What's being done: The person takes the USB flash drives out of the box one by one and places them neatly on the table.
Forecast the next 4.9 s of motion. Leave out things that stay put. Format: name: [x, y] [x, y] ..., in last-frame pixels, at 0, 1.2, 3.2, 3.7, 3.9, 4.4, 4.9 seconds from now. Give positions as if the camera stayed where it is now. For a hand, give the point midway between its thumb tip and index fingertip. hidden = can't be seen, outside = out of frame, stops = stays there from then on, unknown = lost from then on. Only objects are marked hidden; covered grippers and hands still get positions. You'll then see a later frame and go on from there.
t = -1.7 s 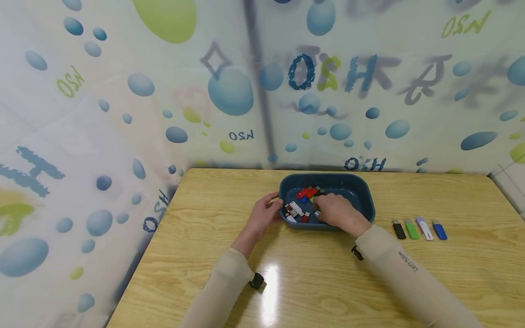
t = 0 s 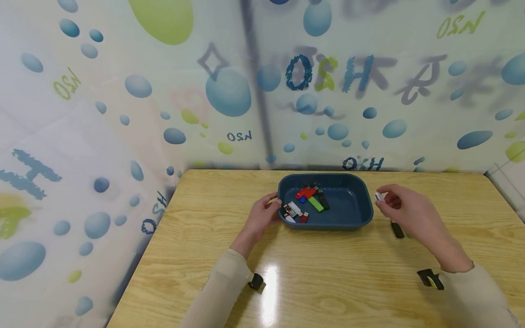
white and purple USB drive: [380, 198] [440, 209] hidden hidden hidden hidden [451, 228]
right hand: [372, 199] [436, 211] unknown

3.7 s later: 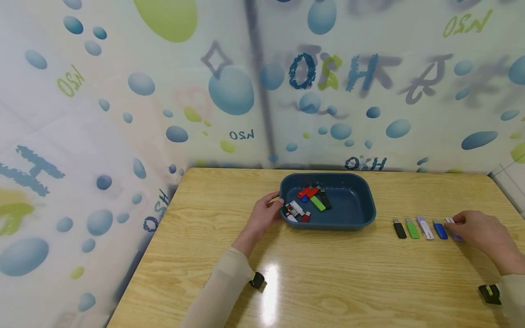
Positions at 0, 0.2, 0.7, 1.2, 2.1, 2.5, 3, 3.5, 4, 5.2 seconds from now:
black USB drive: [325, 200] [325, 200] [325, 200] [325, 200] [325, 200] [325, 199] [323, 196] [324, 195] [332, 193] [377, 191]

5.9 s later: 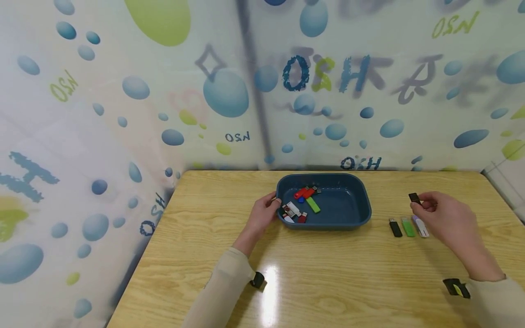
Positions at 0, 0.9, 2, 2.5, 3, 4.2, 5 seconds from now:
black USB drive: [414, 199] [455, 209] hidden hidden [465, 227] stops
right hand: [412, 204] [458, 214] unknown

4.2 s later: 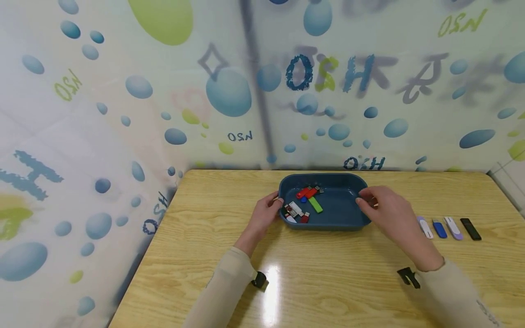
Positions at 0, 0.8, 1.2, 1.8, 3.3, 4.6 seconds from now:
green USB drive: [316, 205] [316, 205] [313, 201] [313, 200] [325, 198] [378, 196]
right hand: [354, 200] [317, 198] [312, 202] [309, 202] [322, 201] [373, 200]

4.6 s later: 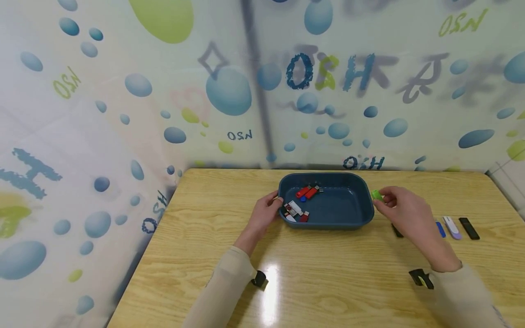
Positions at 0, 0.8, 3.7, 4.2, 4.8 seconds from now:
green USB drive: [377, 195] [422, 200] hidden [488, 231] [488, 231]
right hand: [373, 199] [418, 203] unknown

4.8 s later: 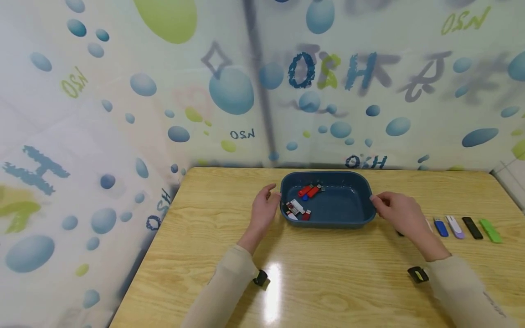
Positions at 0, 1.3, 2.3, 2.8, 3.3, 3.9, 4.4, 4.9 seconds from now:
red USB drive: [304, 190] hidden [309, 186] [298, 183] [270, 191] [257, 209] [252, 214] [251, 215]
left hand: [275, 188] [304, 191] [301, 194] [295, 189] [270, 193] [256, 211] [247, 219] [244, 219]

